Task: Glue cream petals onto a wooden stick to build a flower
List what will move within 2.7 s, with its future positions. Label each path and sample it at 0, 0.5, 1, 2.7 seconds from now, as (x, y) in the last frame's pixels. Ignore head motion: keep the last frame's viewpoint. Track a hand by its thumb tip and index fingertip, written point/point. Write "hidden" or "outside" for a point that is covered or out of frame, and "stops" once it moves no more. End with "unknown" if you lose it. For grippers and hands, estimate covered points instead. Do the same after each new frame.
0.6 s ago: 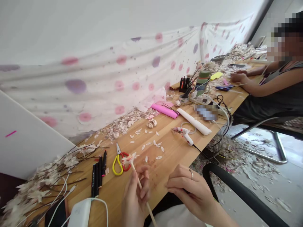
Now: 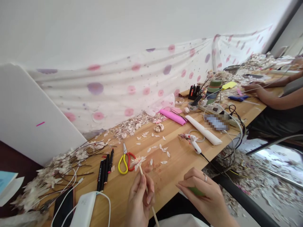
cream petal flower on a wooden stick: (140, 168) (140, 150) (135, 146) (145, 130)
left hand: (146, 174)/(150, 171) (143, 157)/(148, 156) (137, 149)/(143, 151) (147, 132)/(150, 135)
right hand: (180, 181)/(181, 188) (175, 162)/(178, 169) (160, 152)/(158, 159) (202, 141)/(205, 138)

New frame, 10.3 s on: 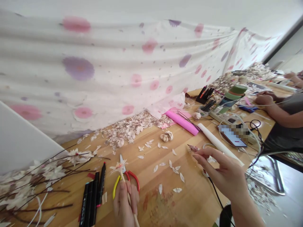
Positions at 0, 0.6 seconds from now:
right hand: (195, 155)/(195, 157) (147, 142)/(146, 138)

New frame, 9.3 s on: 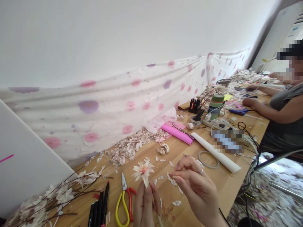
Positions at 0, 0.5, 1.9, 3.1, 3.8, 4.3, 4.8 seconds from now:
cream petal flower on a wooden stick: hidden (152, 181) (154, 177) (136, 164) (167, 196) (147, 221) outside
right hand: (175, 171)/(170, 176) (187, 157)/(192, 177) (153, 183)/(163, 182) (201, 153)/(209, 167) (196, 187)/(187, 205) (180, 225)/(164, 222) outside

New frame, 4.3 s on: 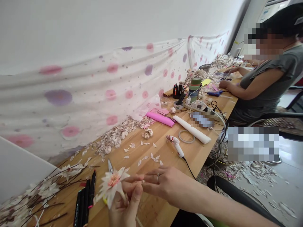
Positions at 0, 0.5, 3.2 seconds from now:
cream petal flower on a wooden stick: (118, 188) (96, 214) (133, 180)
right hand: (151, 187)/(139, 187) (160, 217)/(144, 215) (158, 178)/(160, 180)

